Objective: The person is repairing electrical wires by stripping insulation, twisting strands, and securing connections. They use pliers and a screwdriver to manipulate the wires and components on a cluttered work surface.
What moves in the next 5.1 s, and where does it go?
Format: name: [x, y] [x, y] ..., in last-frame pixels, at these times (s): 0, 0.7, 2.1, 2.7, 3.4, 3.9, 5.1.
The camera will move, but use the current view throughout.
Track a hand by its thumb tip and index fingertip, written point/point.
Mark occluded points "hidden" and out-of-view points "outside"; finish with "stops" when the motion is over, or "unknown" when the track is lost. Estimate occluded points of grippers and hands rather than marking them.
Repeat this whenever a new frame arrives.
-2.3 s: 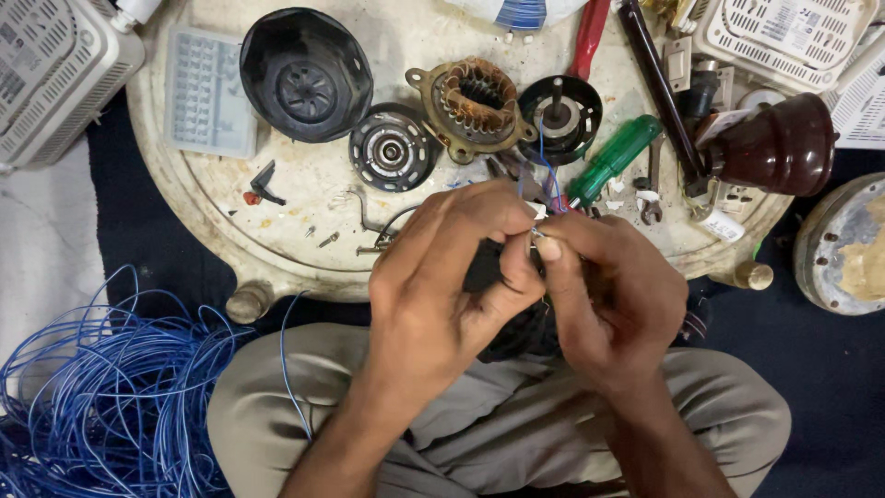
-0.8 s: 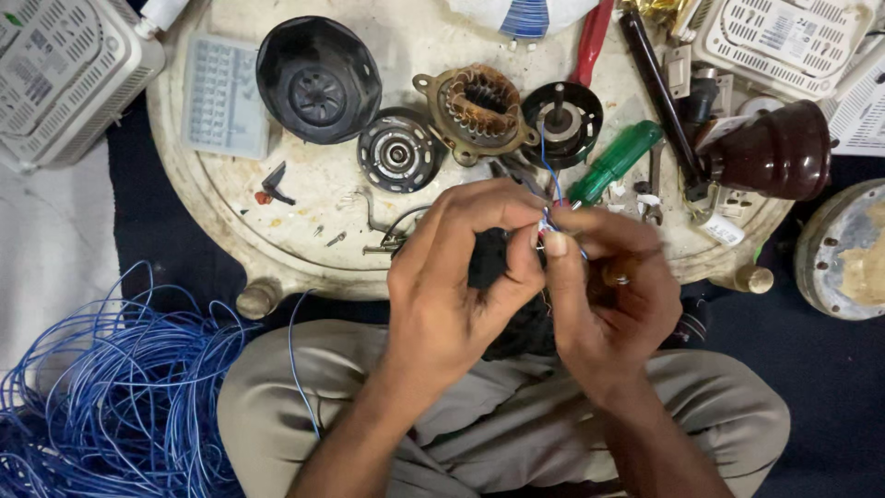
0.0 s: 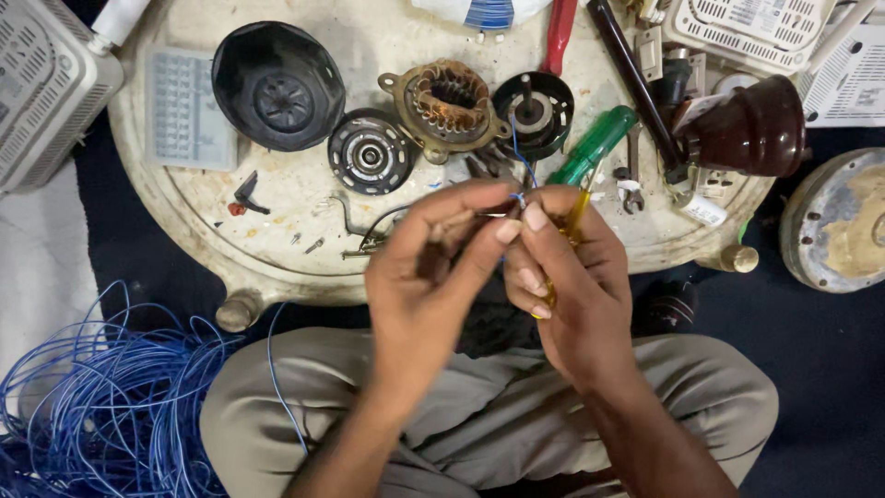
yellow-handled screwdriver: [567, 235] [561, 246] [556, 242] [564, 246] [580, 242] [568, 233] [487, 216]
white cylindrical capacitor: [505, 210] [498, 201] [497, 205] [501, 213] [490, 214] [487, 209] [441, 196]
looped blue wire piece: [503, 260] [475, 287] [498, 294] [494, 300] [483, 322] [482, 316] [442, 320]
left hand: [498, 232]/[492, 190] [480, 218]/[469, 198] [491, 222]/[473, 195] [486, 216]/[482, 188] [412, 181]/[396, 166] [438, 234]/[423, 206] [416, 189]/[417, 184]
right hand: [538, 220]/[522, 222] [512, 236]/[503, 223] [514, 227]/[507, 213] [524, 227]/[524, 218] [525, 238]/[516, 234] [524, 228]/[507, 218] [465, 221]/[458, 182]

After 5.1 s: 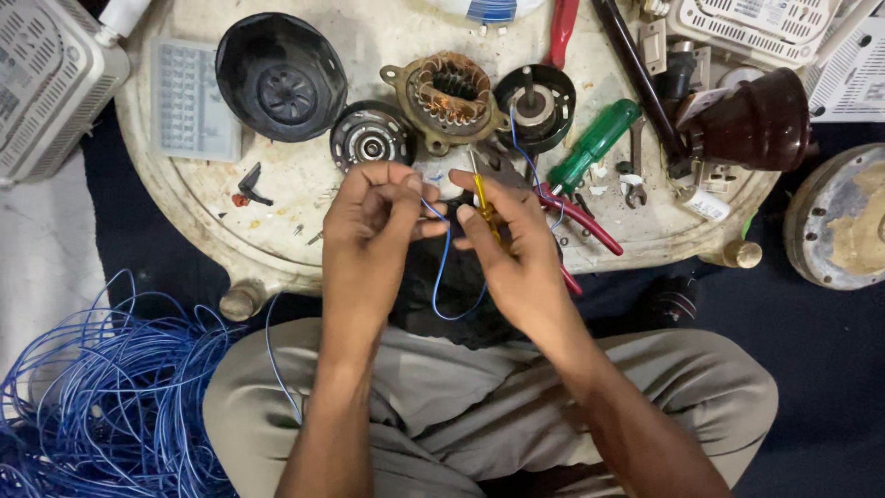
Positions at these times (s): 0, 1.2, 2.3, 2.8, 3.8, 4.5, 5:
yellow-handled screwdriver: [487, 208] [428, 244] stops
red-handled pliers: [542, 205] [521, 210] [584, 210] outside [852, 384] stops
white cylindrical capacitor: [440, 187] [483, 174] hidden hidden hidden hidden hidden
looped blue wire piece: [440, 310] [511, 295] [511, 304] [506, 296] [482, 316] [491, 321] [494, 318]
kinked blue wire piece: [527, 158] [514, 139] [470, 134] [462, 131] [469, 128] stops
left hand: [414, 179]/[416, 174] [494, 208]/[489, 193] [477, 182]/[470, 177] [460, 182]/[456, 182] [486, 192]/[491, 177] [491, 210]/[493, 187] [491, 210]/[493, 187]
right hand: [464, 212]/[457, 173] [536, 230]/[529, 240] [558, 249]/[547, 220] [779, 250]/[764, 208] [498, 212]/[492, 197] [507, 219]/[514, 206] [511, 218]/[517, 202]

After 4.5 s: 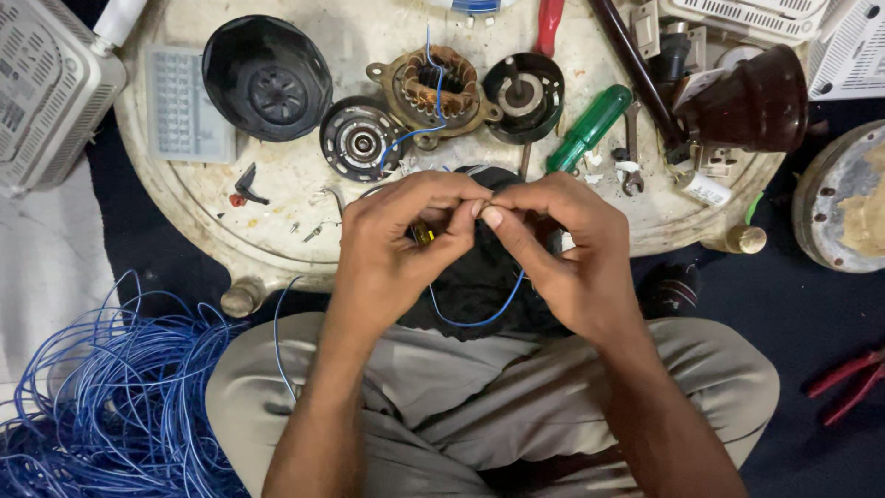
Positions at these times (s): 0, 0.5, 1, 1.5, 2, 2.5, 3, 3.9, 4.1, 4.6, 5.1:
white cylindrical capacitor: hidden hidden hidden [412, 203] [412, 203] [412, 203] [414, 206] [406, 173] [433, 161] [436, 179] [424, 224]
looped blue wire piece: [478, 324] [482, 321] [486, 331] [481, 318] [516, 276] [485, 280] [457, 277] [459, 286] [456, 282] [459, 278] [457, 286]
kinked blue wire piece: [440, 122] [438, 124] [431, 126] [426, 136] [426, 136] [426, 136] [439, 132] [397, 111] [413, 111] [399, 123] [376, 132]
left hand: [475, 211]/[475, 188] [473, 212]/[474, 188] [477, 216]/[480, 195] [380, 170]/[381, 165] [499, 303]/[499, 271] [397, 186]/[374, 153] [394, 174]/[391, 170] [381, 162]/[364, 152] [412, 200]/[416, 166] [430, 205]/[430, 177] [429, 199]/[425, 170]
right hand: [495, 219]/[501, 206] [499, 218]/[504, 202] [511, 211]/[504, 205] [540, 176]/[534, 179] [631, 138]/[611, 131] [499, 162]/[493, 163] [426, 191]/[416, 185] [457, 180]/[431, 171] [481, 164]/[457, 153] [465, 181]/[447, 162] [456, 180]/[434, 162]

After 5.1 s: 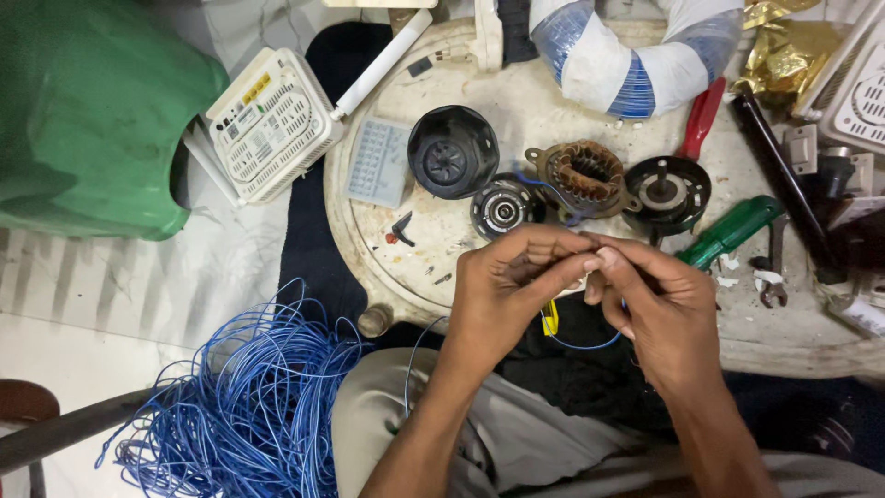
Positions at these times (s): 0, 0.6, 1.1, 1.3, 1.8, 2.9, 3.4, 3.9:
white cylindrical capacitor: [575, 281] [565, 286] [587, 264] [599, 247] [602, 254] [606, 260] [616, 242] [616, 249]
looped blue wire piece: [592, 346] [604, 337] [610, 344] [612, 344] [617, 352] [634, 354] [623, 346] [621, 345]
kinked blue wire piece: [560, 201] [570, 206] [564, 200] [573, 201] [581, 202] [585, 218] [587, 202] [593, 205]
left hand: [584, 262]/[585, 238] [578, 262]/[586, 235] [574, 256]/[583, 235] [572, 258]/[578, 237] [575, 262]/[588, 224] [593, 282]/[601, 258] [587, 276]/[603, 245] [607, 283]/[616, 255]
right hand: [608, 255]/[590, 238] [608, 264]/[603, 246] [606, 274]/[607, 253] [603, 279]/[600, 257] [611, 281]/[612, 259] [618, 292]/[618, 280] [624, 274]/[627, 255] [621, 275]/[628, 254]

